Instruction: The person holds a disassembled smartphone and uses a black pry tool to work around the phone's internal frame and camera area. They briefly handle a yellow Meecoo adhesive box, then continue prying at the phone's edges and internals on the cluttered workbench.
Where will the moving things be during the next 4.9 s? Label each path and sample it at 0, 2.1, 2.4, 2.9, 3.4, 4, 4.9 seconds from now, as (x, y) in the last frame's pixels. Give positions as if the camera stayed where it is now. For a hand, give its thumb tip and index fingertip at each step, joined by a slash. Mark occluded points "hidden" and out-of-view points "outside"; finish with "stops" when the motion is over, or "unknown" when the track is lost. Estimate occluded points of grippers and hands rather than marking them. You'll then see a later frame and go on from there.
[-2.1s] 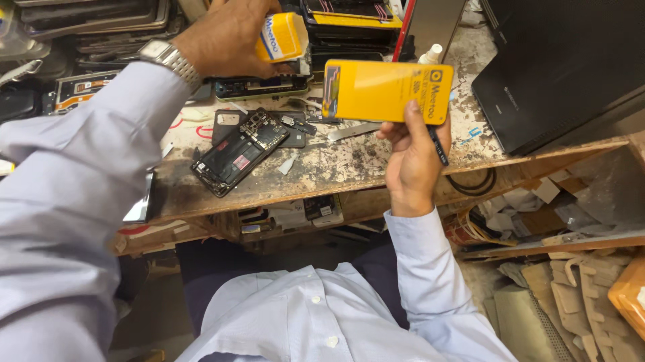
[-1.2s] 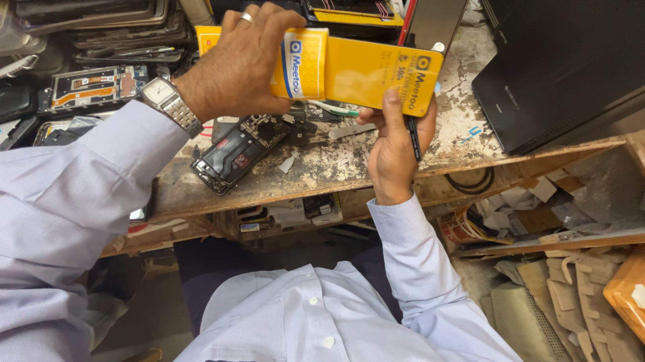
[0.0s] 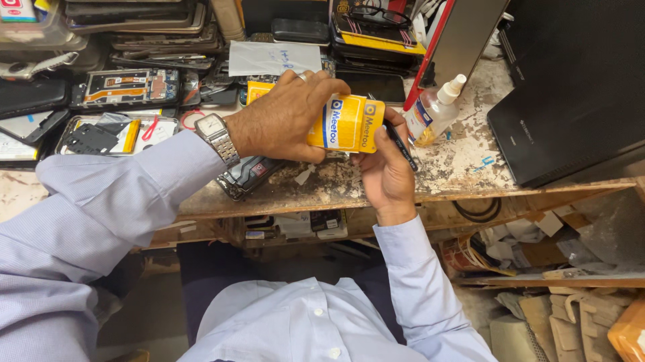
opened smartphone with exposed battery and board: (252, 169) (252, 169) (275, 142) (269, 142) (257, 145) (218, 182) (227, 171)
thin black pry tool (tweezers): (399, 144) (396, 154) (398, 150) (394, 147) (401, 161) (314, 187) (300, 178)
left hand: (321, 152)/(343, 88) (301, 100)/(277, 78) (284, 156)/(261, 125) (277, 169)/(256, 124) (260, 145)/(251, 115) (225, 189)/(224, 146) (234, 174)/(224, 139)
right hand: (385, 128)/(384, 110) (374, 135)/(382, 131) (377, 131)/(386, 127) (373, 130)/(381, 126) (397, 125)/(377, 126) (295, 185)/(299, 176) (281, 169)/(287, 164)

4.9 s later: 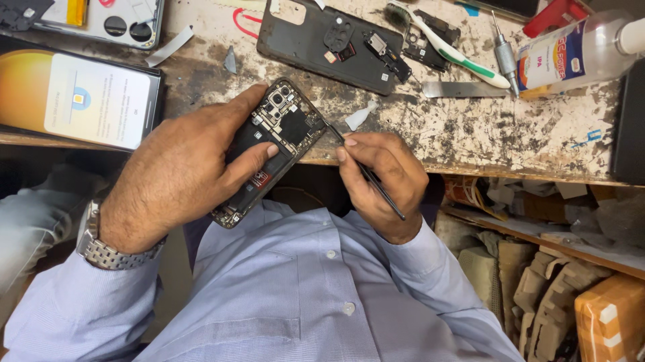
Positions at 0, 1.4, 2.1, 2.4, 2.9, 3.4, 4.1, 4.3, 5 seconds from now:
thin black pry tool (tweezers): (367, 173) (349, 162) (344, 160) (352, 165) (341, 154) (338, 157) (338, 152) (355, 170) (353, 166)
left hand: (272, 148)/(258, 81) (271, 148)/(252, 77) (273, 149)/(253, 77) (268, 149)/(251, 83) (273, 150)/(253, 80) (272, 154)/(254, 86) stops
right hand: (340, 149)/(353, 148) (319, 128)/(327, 125) (316, 127)/(322, 123) (322, 130)/(330, 127) (312, 121)/(319, 118) (309, 128)/(315, 122) (308, 121)/(315, 117) (321, 135)/(331, 133) (314, 126)/(320, 124)

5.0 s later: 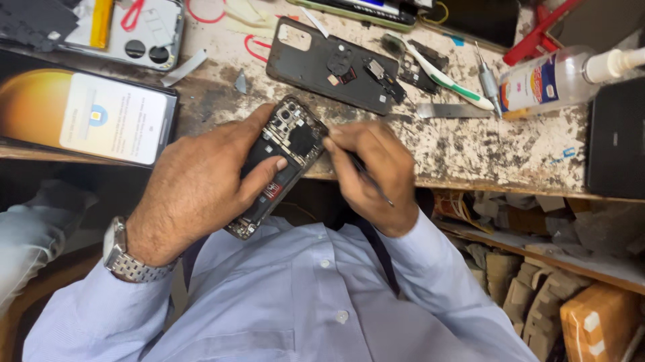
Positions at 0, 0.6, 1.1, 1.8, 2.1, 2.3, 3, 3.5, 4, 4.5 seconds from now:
opened smartphone with exposed battery and board: (274, 167) (270, 171) (271, 174) (272, 182) (275, 212) (274, 215) (267, 225) (281, 227) (270, 195) (237, 188)
thin black pry tool (tweezers): (363, 172) (345, 154) (359, 165) (361, 143) (339, 154) (326, 167) (361, 165) (383, 169) (391, 169) (360, 182)
left hand: (281, 165)/(265, 100) (282, 168)/(265, 104) (280, 173)/(266, 111) (281, 183)/(259, 117) (290, 213)/(275, 146) (288, 219)/(272, 153) (279, 227)/(267, 162) (293, 240)/(298, 171) (131, 324)/(218, 178) (263, 201)/(261, 178)
right hand: (325, 134)/(332, 132) (313, 132)/(321, 128) (322, 138)/(330, 135) (338, 126)/(327, 109) (309, 149)/(314, 136) (310, 158)/(316, 146) (329, 156)/(351, 154) (337, 163)/(352, 155) (358, 164)/(373, 155) (336, 170)/(340, 159)

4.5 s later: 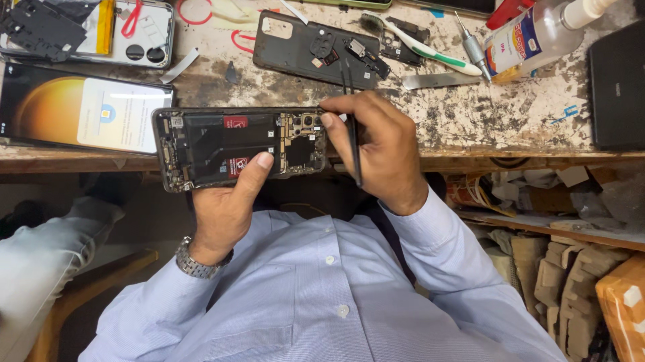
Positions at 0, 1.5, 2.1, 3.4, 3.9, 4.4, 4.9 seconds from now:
opened smartphone with exposed battery and board: (240, 147) (227, 149) (230, 150) (228, 146) stops
thin black pry tool (tweezers): (352, 129) (375, 102) (341, 176) (332, 179) (332, 178) (337, 178) (333, 174)
left hand: (265, 158)/(262, 137) (250, 156)/(249, 141) (255, 154)/(251, 141) (255, 152)/(241, 130) stops
right hand: (328, 119)/(330, 107) (356, 77)/(363, 83) (322, 161)/(326, 155) (314, 159)/(312, 143) (312, 155)/(311, 140) (316, 155)/(317, 149) (310, 147)/(313, 141)

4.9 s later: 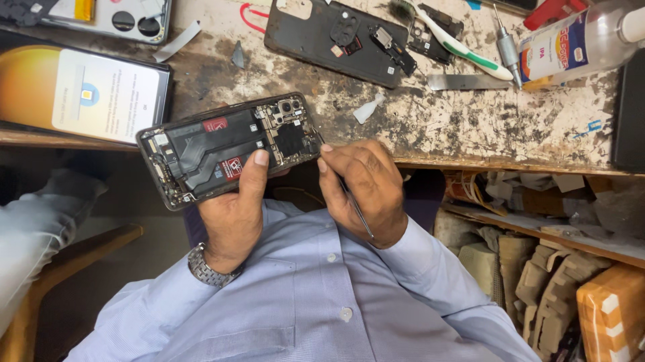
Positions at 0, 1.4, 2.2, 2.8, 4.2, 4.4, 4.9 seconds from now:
opened smartphone with exposed battery and board: (229, 149) (244, 164) stops
thin black pry tool (tweezers): (348, 191) (364, 195) (365, 197) (360, 186) (361, 188) (360, 185) (374, 183)
left hand: (260, 156)/(248, 131) (265, 172)/(263, 154) (266, 171)/(271, 159) (266, 169)/(271, 156) (266, 169)/(263, 152) (266, 171)/(266, 156) (264, 172)/(266, 156)
right hand: (323, 158)/(329, 154) (343, 167)/(345, 156) (342, 169)/(344, 161) (340, 157)/(343, 149) (341, 162)/(342, 149) (339, 159)/(341, 150) (349, 160)/(354, 153)

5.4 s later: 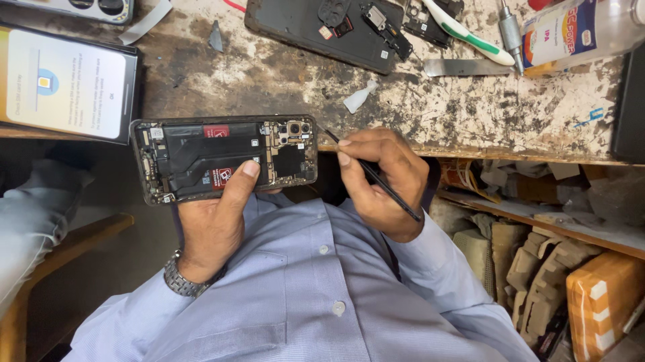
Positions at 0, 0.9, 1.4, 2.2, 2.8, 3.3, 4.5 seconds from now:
opened smartphone with exposed battery and board: (225, 159) (223, 157) (224, 157) (249, 154) (263, 152) (260, 148) (259, 144)
thin black pry tool (tweezers): (375, 177) (361, 173) (360, 171) (393, 189) (408, 180) (407, 165) (408, 159)
left hand: (249, 165)/(244, 146) (249, 166)/(248, 148) (249, 168)/(251, 150) (267, 166)/(258, 145) (274, 164)/(272, 149) (275, 161)/(274, 144) (275, 160)/(274, 143)
right hand: (343, 151)/(349, 147) (335, 146)/(337, 142) (335, 146)/(340, 142) (362, 171)/(379, 168) (373, 167)/(387, 163) (366, 154)/(380, 150) (363, 148)/(383, 147)

